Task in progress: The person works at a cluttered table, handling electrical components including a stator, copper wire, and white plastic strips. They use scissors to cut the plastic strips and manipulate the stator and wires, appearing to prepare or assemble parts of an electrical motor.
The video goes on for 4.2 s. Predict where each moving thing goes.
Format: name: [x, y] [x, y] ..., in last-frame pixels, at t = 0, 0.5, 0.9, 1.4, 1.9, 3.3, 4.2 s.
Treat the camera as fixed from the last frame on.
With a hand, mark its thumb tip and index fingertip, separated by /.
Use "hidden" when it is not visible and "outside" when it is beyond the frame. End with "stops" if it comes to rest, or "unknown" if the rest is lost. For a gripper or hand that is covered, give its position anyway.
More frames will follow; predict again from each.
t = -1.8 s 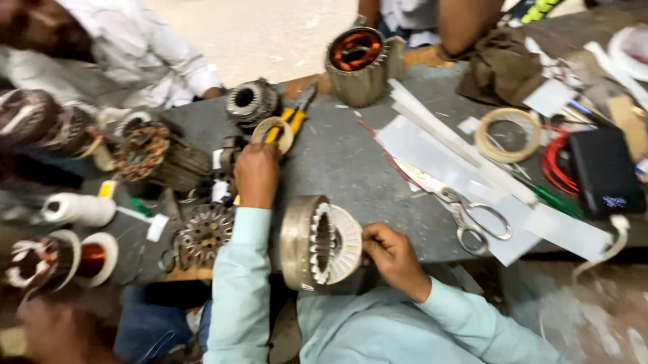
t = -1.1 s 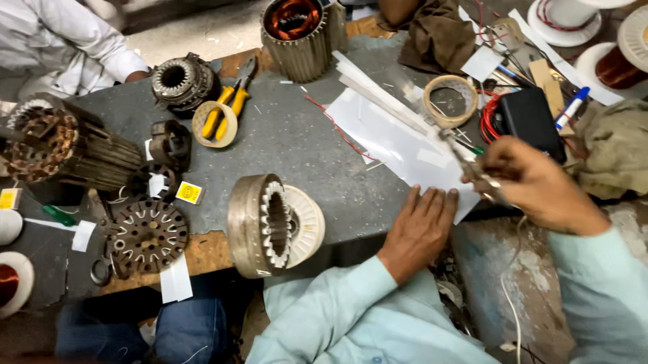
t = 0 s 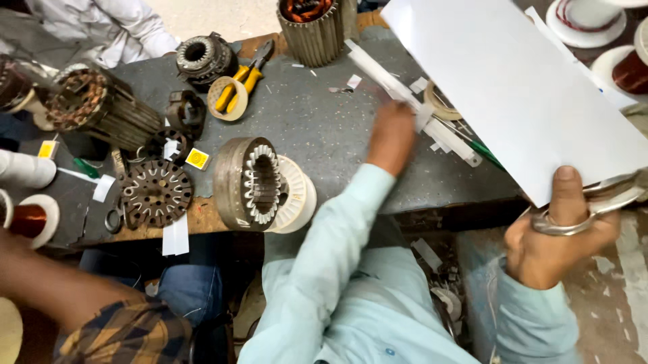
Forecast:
large steel scissors: [607, 199] [461, 202] [463, 209] [484, 198] [398, 148] [377, 139] [377, 139]
wide white plastic sheet: [511, 91] [359, 158] [381, 205] [380, 202] [352, 128] stops
left hand: [406, 117]/[408, 107] [369, 209]/[371, 197] [357, 263]/[361, 250] [349, 262]/[350, 252] [337, 199]/[325, 176] [243, 231]/[223, 186] [259, 235]/[224, 190]
right hand: [560, 171]/[579, 158] [403, 214]/[411, 211] [448, 232]/[454, 228] [449, 231]/[454, 227] [405, 180]/[417, 167] [279, 202]/[279, 192] [277, 203]/[274, 190]

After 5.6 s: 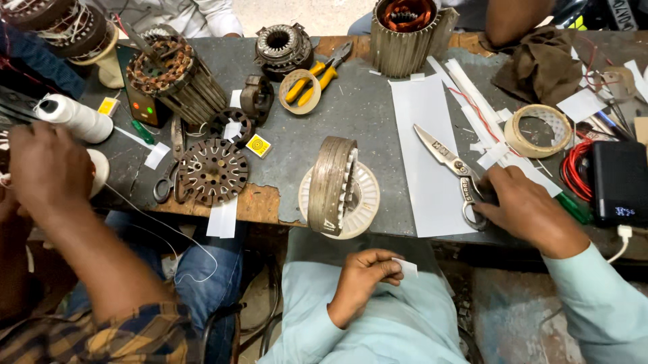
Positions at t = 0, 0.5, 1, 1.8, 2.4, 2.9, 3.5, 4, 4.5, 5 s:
large steel scissors: [458, 169] [531, 185] [474, 235] hidden hidden [475, 284] [451, 281] [438, 270] stops
wide white plastic sheet: [431, 157] [431, 157] [446, 145] [445, 166] [449, 167] [453, 168] [427, 161] [423, 161] [426, 167] [424, 170]
small white plastic rectangle: [406, 269] [401, 274] [417, 278] [459, 240] hidden hidden [430, 234] [425, 236] stops
left hand: [394, 265]/[399, 261] [393, 272]/[398, 266] [404, 274]/[408, 269] [441, 246]/[442, 246] unknown
right hand: [479, 210]/[488, 182] [509, 224]/[508, 202] [474, 239]/[479, 235] [446, 231]/[448, 220] unknown

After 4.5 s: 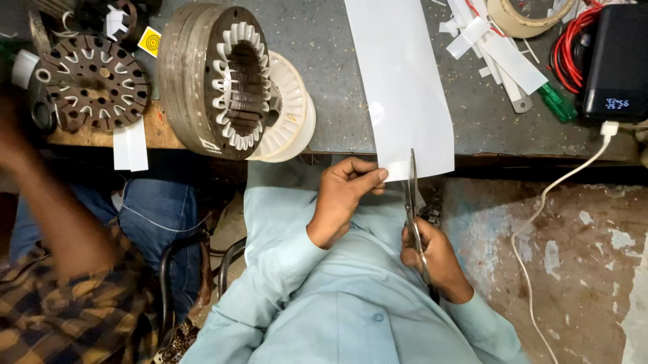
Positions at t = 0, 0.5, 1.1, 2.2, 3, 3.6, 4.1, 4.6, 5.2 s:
large steel scissors: [412, 207] [412, 211] [411, 209] [414, 221] [414, 219] [410, 219] [406, 214] stops
wide white plastic sheet: [400, 76] [397, 81] [400, 81] [410, 103] [410, 113] [405, 108] [404, 126] [408, 117] [408, 129]
small white plastic rectangle: [397, 171] [396, 172] [396, 173] [333, 79] stops
left hand: [382, 173]/[382, 170] [380, 175]/[380, 172] [381, 174]/[381, 171] [406, 177]/[407, 169] [402, 174]/[405, 167] [383, 184]/[383, 172] [385, 173]/[385, 155] [387, 178]/[388, 161] [387, 167]/[384, 147]
right hand: [397, 253]/[406, 243] [400, 254]/[407, 247] [400, 249]/[409, 250] [404, 265]/[409, 258] [400, 259]/[406, 255] [402, 261]/[405, 262] [395, 259]/[403, 254] [399, 258]/[405, 257] [402, 256]/[404, 254]

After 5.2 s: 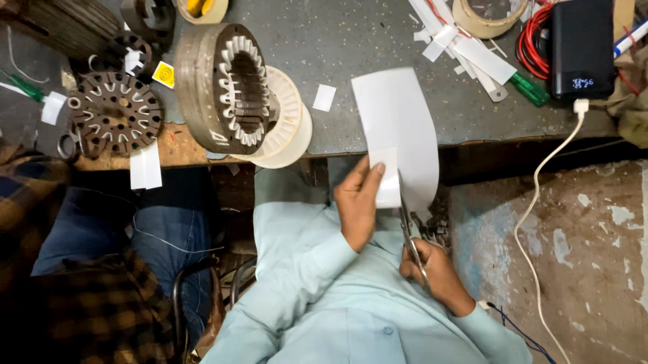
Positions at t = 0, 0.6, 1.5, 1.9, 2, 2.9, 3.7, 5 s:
large steel scissors: [405, 220] [408, 214] [398, 209] [403, 195] [402, 192] [415, 113] [548, 94] [423, 225]
wide white plastic sheet: [398, 136] [405, 147] [395, 124] [406, 128] [403, 125] [420, 70] [414, 79] [393, 85]
long narrow white plastic strip: hidden hidden hidden hidden hidden hidden [338, 20] [377, 85]
left hand: [381, 172]/[377, 155] [385, 170]/[385, 154] [374, 152]/[369, 138] [381, 148]/[376, 132] [377, 138]/[374, 120] [379, 41]/[373, 10] [383, 107]/[385, 90] [383, 167]/[384, 161]
right hand: [405, 263]/[407, 261] [394, 256]/[402, 250] [391, 252]/[401, 249] [393, 234]/[400, 235] [394, 234]/[401, 235] [389, 166]/[387, 139] [473, 125]/[479, 125] [415, 266]/[416, 256]

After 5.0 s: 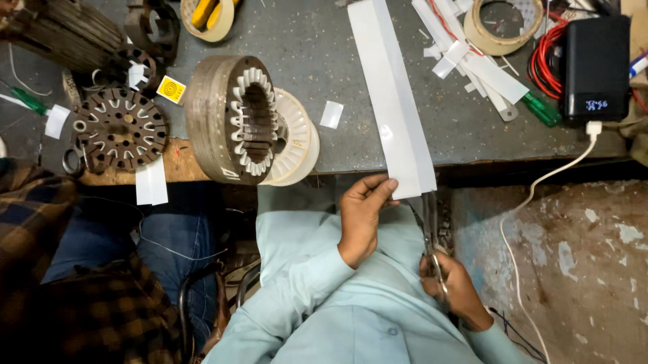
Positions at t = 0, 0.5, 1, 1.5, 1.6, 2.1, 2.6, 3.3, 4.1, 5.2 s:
large steel scissors: [429, 238] [421, 220] [422, 222] [430, 223] [432, 225] [440, 239] [443, 235] [442, 236] [446, 233] [442, 230]
wide white plastic sheet: [401, 101] [402, 101] [406, 101] [410, 101] [410, 101] [423, 121] [423, 130] [420, 138] [423, 137] [435, 140]
long narrow white plastic strip: [385, 99] [389, 100] [394, 100] [384, 85] [377, 79] [404, 126] stops
left hand: [391, 183]/[392, 176] [388, 183]/[389, 177] [392, 184]/[393, 178] [365, 165]/[370, 159] [349, 163]/[360, 154] [431, 187]/[431, 180] [434, 192]/[436, 186] [424, 193]/[426, 185] [426, 199]/[426, 184] [424, 192]/[426, 177]
right hand: [422, 279]/[423, 269] [413, 270]/[418, 263] [413, 269]/[420, 265] [427, 273]/[427, 274] [430, 277]/[430, 277] [438, 290]/[437, 285] [436, 283]/[437, 279] [436, 281]/[435, 274] [435, 275]/[438, 269] [433, 274]/[435, 269]

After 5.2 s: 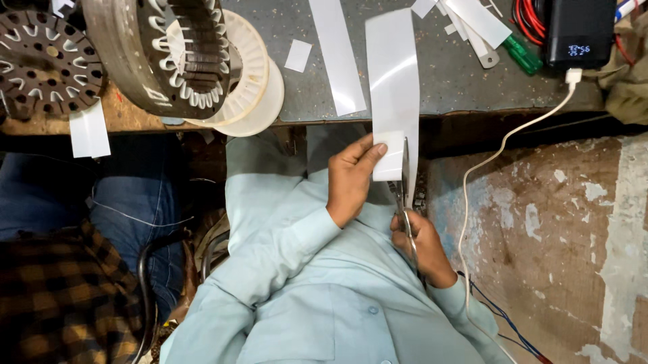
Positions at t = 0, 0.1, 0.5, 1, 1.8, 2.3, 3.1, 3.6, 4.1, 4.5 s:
large steel scissors: [403, 192] [402, 194] [402, 192] [403, 191] [400, 186] [402, 184] [397, 182] [398, 171] [391, 169] [384, 164]
wide white plastic sheet: [395, 93] [389, 100] [393, 93] [396, 103] [394, 89] [380, 83] [379, 84] [382, 88] [376, 107] [367, 102]
left hand: [382, 149]/[385, 133] [382, 148]/[384, 132] [383, 146]/[385, 131] [381, 139]/[379, 122] [375, 127]/[371, 106] [376, 128]/[374, 109] [370, 125]/[366, 106] [369, 128]/[366, 109] [361, 117]/[358, 96] [349, 102]/[343, 80]
right hand: [392, 235]/[394, 231] [391, 231]/[395, 233] [389, 232]/[395, 235] [388, 233]/[393, 226] [385, 232]/[390, 222] [390, 222]/[394, 224] [384, 229]/[391, 228] [385, 217]/[389, 216] [370, 212]/[380, 203] [371, 211]/[375, 212]

